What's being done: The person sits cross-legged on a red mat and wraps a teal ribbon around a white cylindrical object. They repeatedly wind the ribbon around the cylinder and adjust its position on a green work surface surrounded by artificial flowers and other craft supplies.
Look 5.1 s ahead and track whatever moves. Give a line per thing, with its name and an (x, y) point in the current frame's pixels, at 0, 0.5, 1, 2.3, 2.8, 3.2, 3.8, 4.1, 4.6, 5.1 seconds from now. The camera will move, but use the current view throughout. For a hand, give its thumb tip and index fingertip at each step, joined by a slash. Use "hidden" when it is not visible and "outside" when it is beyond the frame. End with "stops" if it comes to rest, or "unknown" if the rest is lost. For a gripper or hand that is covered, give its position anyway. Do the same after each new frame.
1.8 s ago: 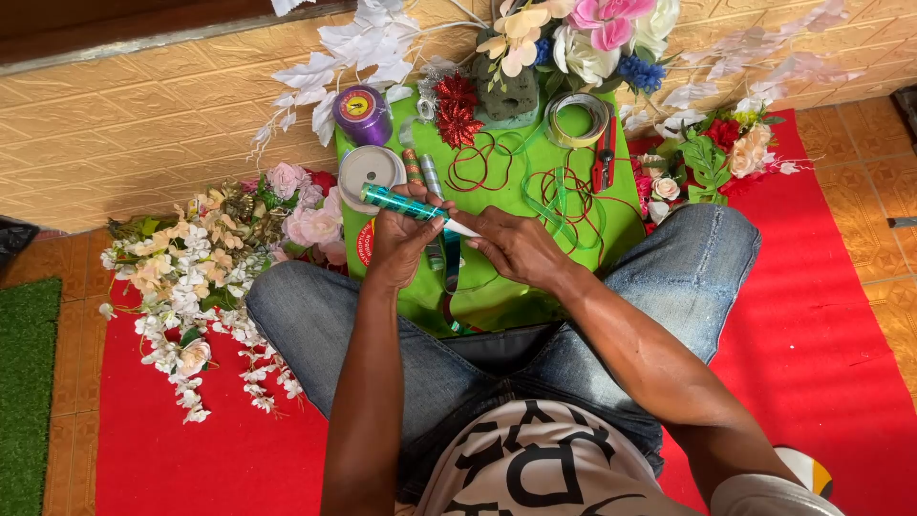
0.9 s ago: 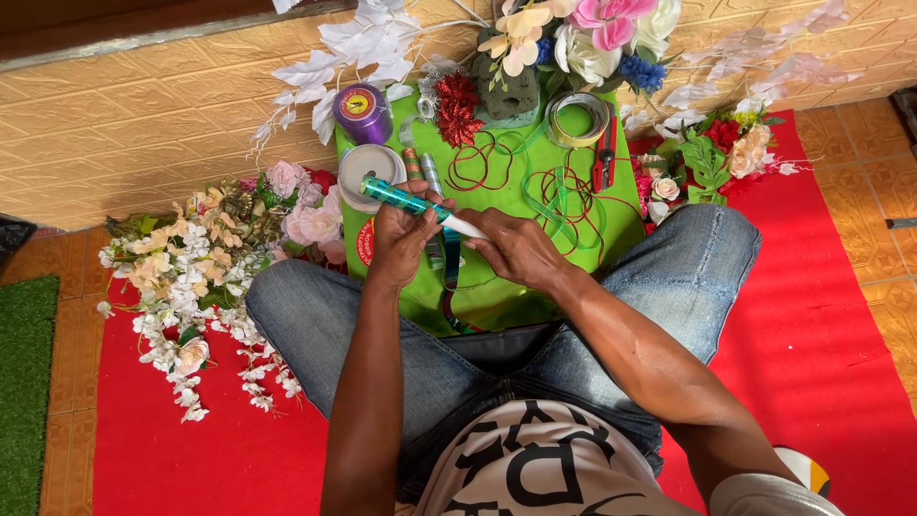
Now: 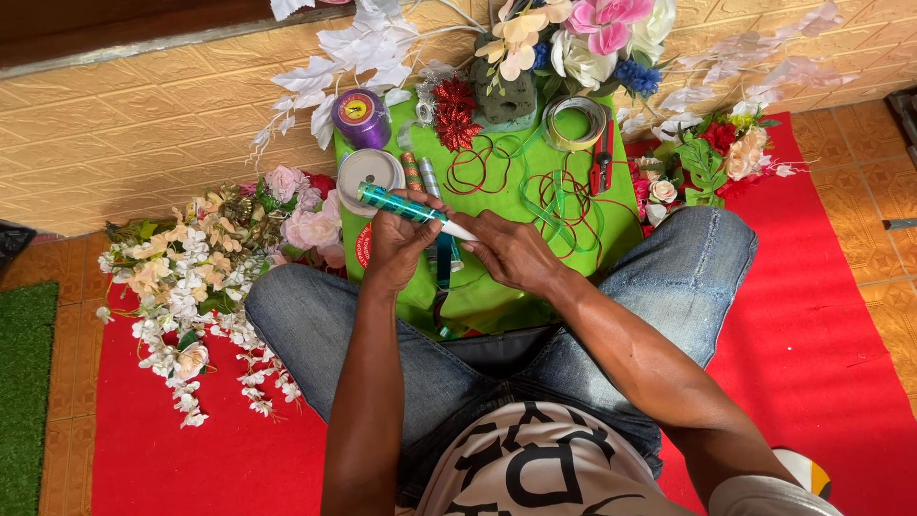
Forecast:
left hand: (440, 224)/(425, 199) (434, 219)/(426, 202) (436, 219)/(426, 203) (438, 222)/(428, 206) (441, 225)/(429, 208) (433, 223)/(431, 211) (420, 213)/(429, 209) (419, 212)/(431, 210) (429, 219)/(431, 219) (436, 219)/(445, 211)

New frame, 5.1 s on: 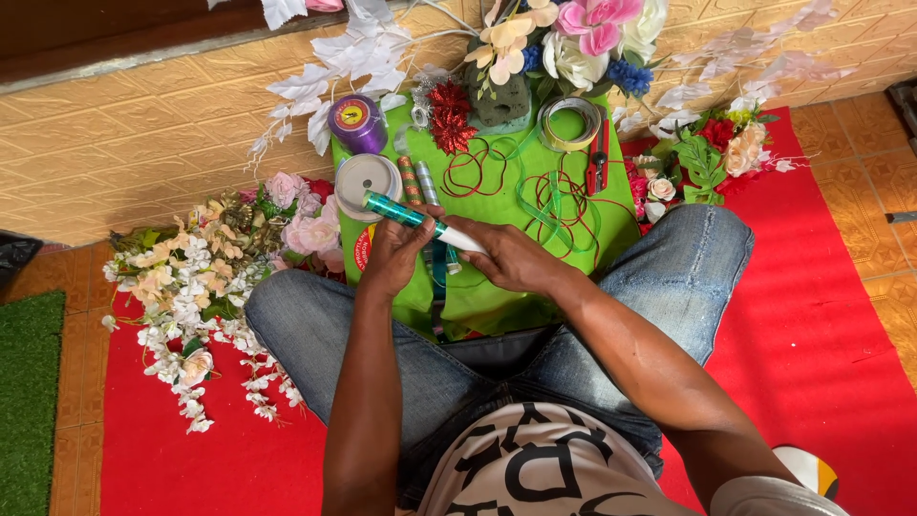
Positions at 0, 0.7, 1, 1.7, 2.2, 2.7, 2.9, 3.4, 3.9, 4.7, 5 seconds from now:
white cylinder partly wrapped in teal: (428, 226) (440, 225) (437, 220) (441, 219) (433, 214) (378, 162) (341, 133) (408, 173) (448, 197) (398, 180) (431, 192)
shiny teal ribbon: (438, 269) (448, 266) (449, 261) (456, 259) (450, 255) (413, 204) (393, 171) (452, 193) (464, 216) (460, 199) (459, 237)
left hand: (432, 221)/(441, 213) (441, 225)/(440, 216) (441, 226)/(443, 210) (443, 230)/(442, 213) (439, 219)/(432, 201) (364, 175)/(367, 176) (324, 148)/(327, 151) (400, 183)/(389, 165) (440, 204)/(435, 184) (384, 187)/(381, 171) (424, 200)/(418, 182)
right hand: (466, 254)/(438, 216) (475, 254)/(458, 225) (473, 237)/(462, 216) (481, 232)/(478, 219) (479, 221)/(488, 181) (452, 264)/(441, 243) (483, 238)/(475, 236) (549, 195)/(531, 136) (467, 247)/(466, 239) (540, 184)/(533, 155) (530, 171)/(532, 147)

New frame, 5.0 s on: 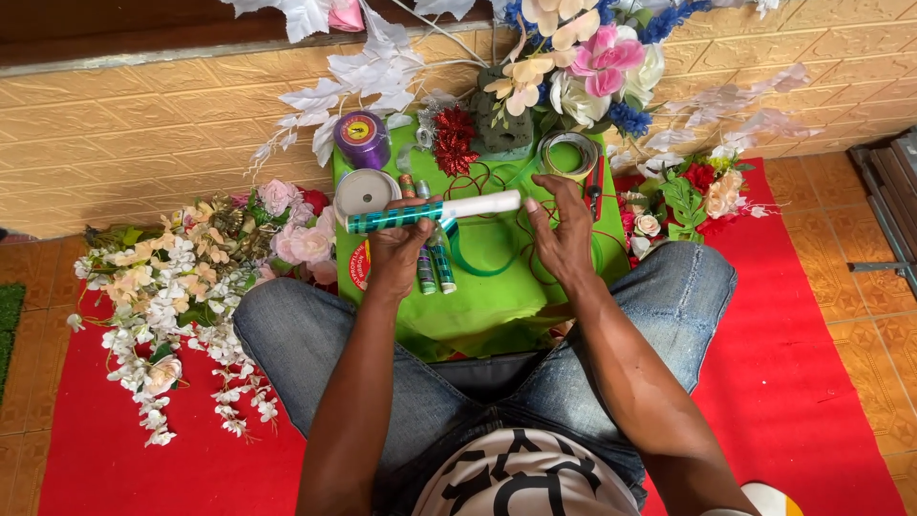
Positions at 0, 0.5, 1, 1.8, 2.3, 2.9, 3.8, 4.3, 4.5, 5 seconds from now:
white cylinder partly wrapped in teal: (434, 212) (443, 221) (442, 225) (441, 238) (435, 239) stops
shiny teal ribbon: (458, 258) (461, 260) (462, 262) (451, 282) stops
left hand: (427, 219)/(422, 201) (446, 229)/(442, 207) (444, 230)/(444, 208) (446, 247)/(448, 225) stops
right hand: (532, 200)/(535, 176) (500, 227)/(499, 206) (498, 225)/(501, 206) (477, 263)/(461, 225) (476, 263)/(457, 236) stops

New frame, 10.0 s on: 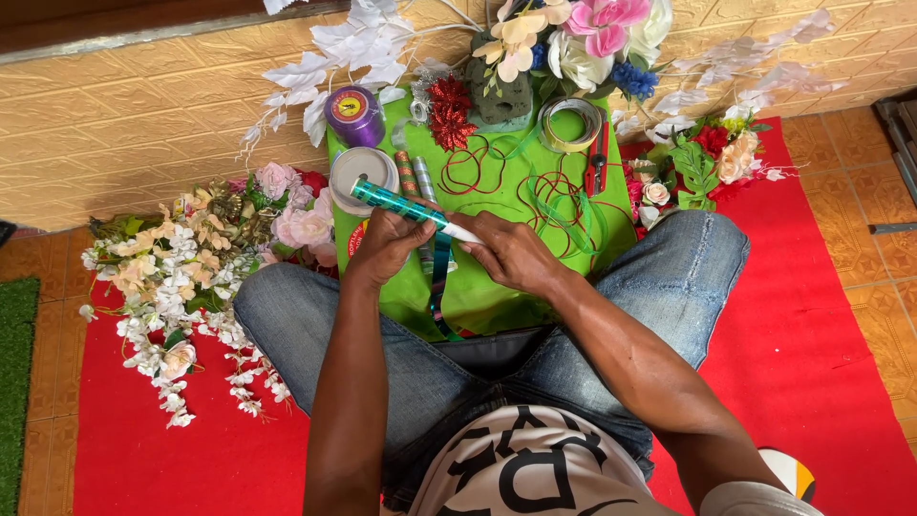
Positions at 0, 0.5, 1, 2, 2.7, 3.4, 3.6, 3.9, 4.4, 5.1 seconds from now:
white cylinder partly wrapped in teal: (421, 215) (423, 213) (425, 214) (430, 209) (442, 216) (444, 218) (445, 220) (445, 216) (442, 212) (438, 222)
shiny teal ribbon: (441, 265) (442, 265) (443, 264) (454, 260) (468, 254) (475, 259) (475, 258) (474, 254) (470, 253) (460, 268)
left hand: (436, 223)/(440, 209) (443, 230)/(444, 208) (440, 225)/(439, 211) (444, 211)/(444, 206) (456, 221)/(456, 198) (460, 219)/(454, 206) (463, 219)/(457, 206) (455, 217)/(450, 203) (442, 215)/(440, 202) (457, 222)/(456, 211)
right hand: (466, 243)/(448, 218) (467, 241)/(449, 216) (468, 242)/(455, 212) (474, 232)/(469, 206) (479, 226)/(471, 206) (484, 229)/(481, 211) (486, 230)/(483, 210) (488, 222)/(498, 177) (500, 207)/(498, 190) (471, 245)/(454, 212)

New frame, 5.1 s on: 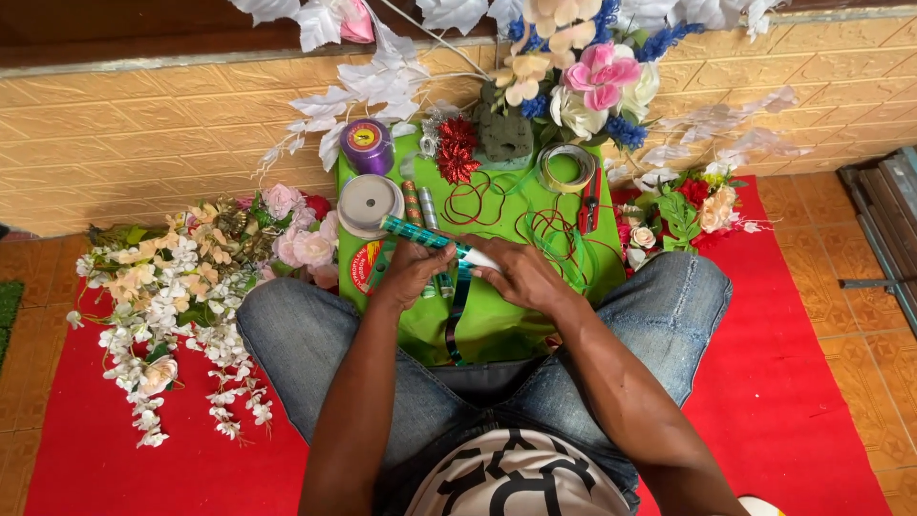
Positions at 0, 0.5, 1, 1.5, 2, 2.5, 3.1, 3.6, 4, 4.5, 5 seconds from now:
left hand: (460, 247)/(459, 238) (454, 241)/(453, 220) (451, 243)/(433, 208) (457, 242)/(430, 206) (451, 234)/(412, 194) (454, 230)/(418, 197) (441, 228)/(439, 216) (455, 232)/(440, 214) (440, 225)/(439, 216) (440, 231)/(433, 206) (459, 239)/(446, 210)

